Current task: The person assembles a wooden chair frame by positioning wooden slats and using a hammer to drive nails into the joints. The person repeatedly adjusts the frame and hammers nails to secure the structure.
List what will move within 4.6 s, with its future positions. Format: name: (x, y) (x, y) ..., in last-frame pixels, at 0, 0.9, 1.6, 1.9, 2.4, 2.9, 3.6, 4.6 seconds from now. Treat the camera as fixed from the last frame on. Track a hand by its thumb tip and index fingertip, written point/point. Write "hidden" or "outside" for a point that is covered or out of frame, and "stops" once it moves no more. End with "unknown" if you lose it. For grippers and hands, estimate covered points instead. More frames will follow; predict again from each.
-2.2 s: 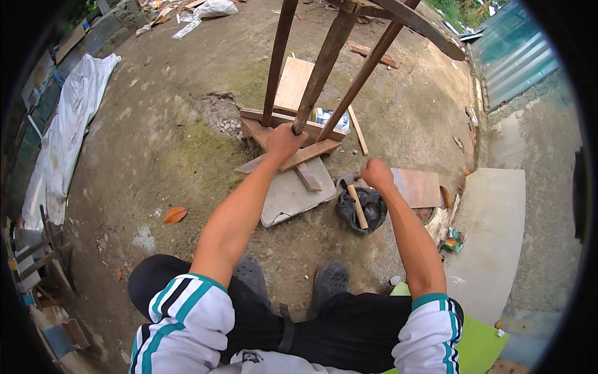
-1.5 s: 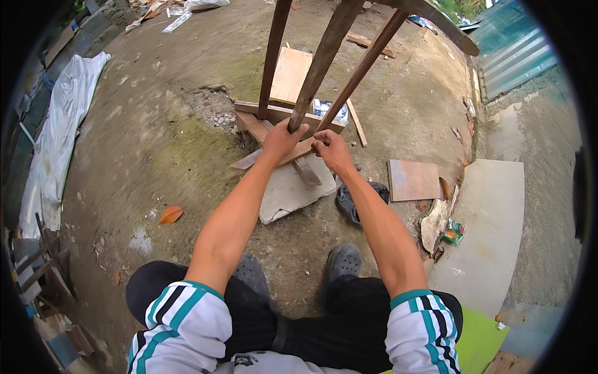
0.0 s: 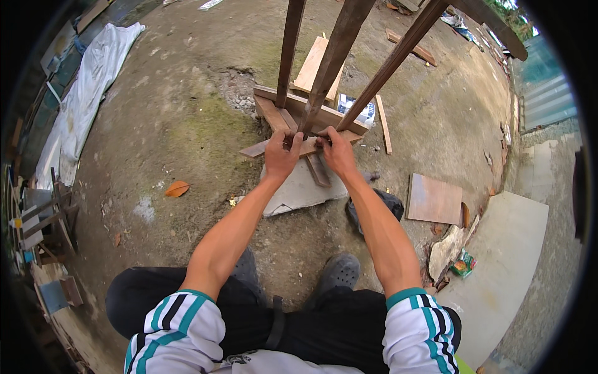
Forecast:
claw hammer with wooden handle: (370, 179) hidden (367, 188) (373, 175) (339, 159) (338, 155) (336, 156) (334, 157)
small metal nail: (320, 137) (303, 143) (306, 142) (307, 143) (312, 147) (309, 149) (307, 150) hidden
left hand: (298, 137)/(296, 132) (310, 142)/(308, 139) (312, 142)/(310, 139) (313, 143)/(311, 139) (315, 148)/(317, 142) (312, 149)/(314, 143) (311, 152)/(313, 145) (294, 127)/(300, 141)
right hand: (322, 139)/(323, 136) (351, 148)/(350, 143) (362, 187)/(370, 188) (370, 174)/(376, 177) (329, 157)/(334, 160) (331, 153)/(333, 158) (328, 156)/(333, 160) (327, 160)/(331, 144)

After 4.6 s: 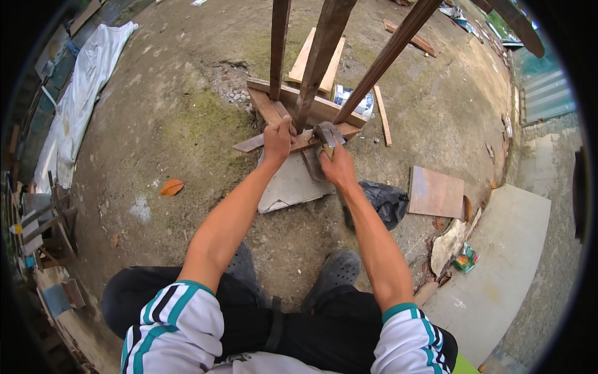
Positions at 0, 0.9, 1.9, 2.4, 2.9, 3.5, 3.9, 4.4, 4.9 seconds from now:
claw hammer with wooden handle: (330, 150) (341, 148) (342, 146) (344, 145) (339, 132) (339, 128) (339, 128) (323, 144) (331, 138)
left hand: (288, 119)/(295, 134) (298, 58)/(321, 92) (299, 49)/(321, 88) (295, 51)/(317, 89) (302, 52)/(324, 89) (301, 52)/(322, 90) (299, 52)/(320, 90) (306, 51)/(326, 88) (312, 51)/(326, 91)
right hand: (323, 153)/(327, 137) (328, 144)/(333, 146) (329, 141)/(334, 143) (332, 147)/(333, 154) (326, 133)/(328, 137) (326, 135)/(331, 137) (326, 133)/(331, 134) (319, 151)/(325, 139) (324, 147)/(331, 140)

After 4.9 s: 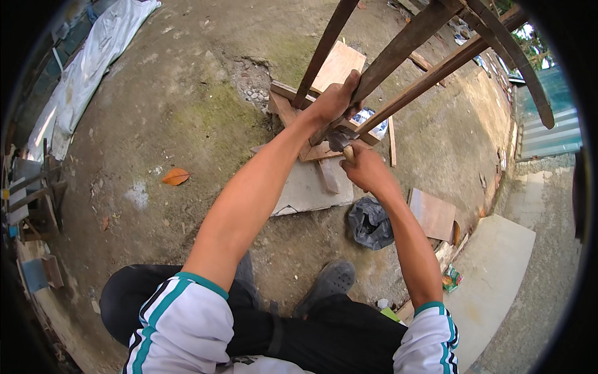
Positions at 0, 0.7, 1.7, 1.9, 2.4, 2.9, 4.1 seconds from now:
claw hammer with wooden handle: (349, 153) (370, 149) (370, 158) (369, 152) (369, 164) (365, 149) (378, 145)
left hand: (354, 70)/(356, 109) (341, 67)/(351, 104) (346, 70)/(355, 107) (339, 69)/(350, 105) (351, 71)/(358, 109) (348, 70)/(356, 109) (346, 72)/(351, 109)
right hand: (343, 161)/(350, 154) (355, 147)/(357, 155) (353, 150)/(355, 160) (357, 150)/(357, 158) (356, 159)/(356, 170) (354, 152)/(354, 157) (359, 148)/(362, 157)

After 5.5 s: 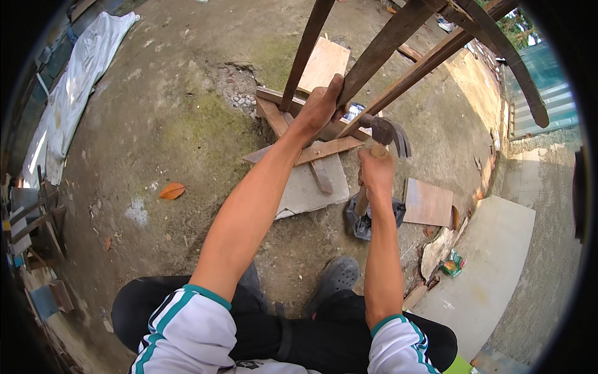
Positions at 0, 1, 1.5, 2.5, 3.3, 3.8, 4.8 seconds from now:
wooden chair frame: (349, 90) (349, 91) (353, 91) (356, 80) (351, 75) (305, 37) (177, 37)
claw hammer with wooden handle: (377, 151) (349, 159) (351, 169) (344, 164) (381, 192) (368, 225) (368, 225)
left hand: (335, 74)/(344, 107) (337, 74)/(343, 111) (344, 75)/(350, 111) (339, 71)/(347, 107) (360, 98)/(344, 112) (322, 36)/(307, 58) (108, 50)/(117, 66)
right hand: (359, 154)/(362, 163) (338, 164)/(343, 173) (338, 173)/(339, 174) (334, 158)/(338, 154) (373, 197)/(377, 196) (371, 163)/(378, 160) (271, 106)/(272, 82)

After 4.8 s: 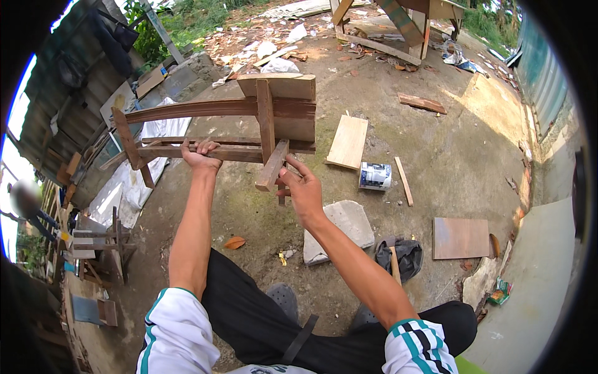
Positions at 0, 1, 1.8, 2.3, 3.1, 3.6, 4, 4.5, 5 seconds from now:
wooden chair frame: (229, 136) (227, 124) (261, 135) (270, 159) (270, 181) (278, 189) (271, 185) stops
left hand: (187, 138)/(194, 149) (183, 128)/(195, 138) (213, 115)/(226, 123) (253, 153)/(268, 157) (271, 176)/(274, 180) (295, 224)/(293, 224) (215, 193)/(203, 186) (222, 210)/(213, 203) (222, 212)/(214, 203)
right hand: (281, 171)/(285, 158) (344, 134)/(328, 142) (359, 136)/(347, 136) (361, 155)/(360, 154) (348, 143)/(356, 144) (348, 151)/(359, 146) (333, 147)/(346, 136) stops

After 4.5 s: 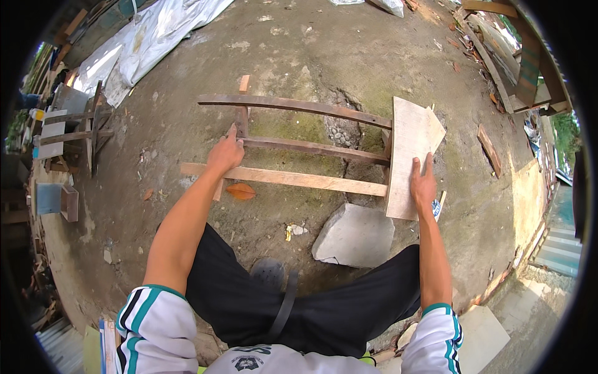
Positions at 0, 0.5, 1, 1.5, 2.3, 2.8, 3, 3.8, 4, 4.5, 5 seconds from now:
wooden chair frame: (320, 148) (320, 148) (320, 149) (317, 147) (317, 143) (317, 145) (313, 142) (361, 179) (374, 188) (397, 200) (426, 205)
left hand: (240, 143)/(230, 126) (239, 146)/(231, 126) (238, 148)/(230, 127) (248, 137)/(233, 141) (246, 120)/(227, 116) (223, 83)/(192, 92) (217, 84)/(209, 88) (249, 114)/(249, 128) (280, 167)/(267, 167) (306, 204)/(281, 200) (313, 238)/(309, 219)
right hand: (417, 159)/(432, 153) (418, 159)/(432, 153) (417, 160)/(432, 154) (417, 160)/(431, 155) (397, 223)/(405, 230) (375, 174)/(362, 177) (367, 169)/(363, 170) (457, 187)/(452, 181) (469, 197)/(467, 184) (490, 202)/(485, 188) (510, 196)/(502, 195)

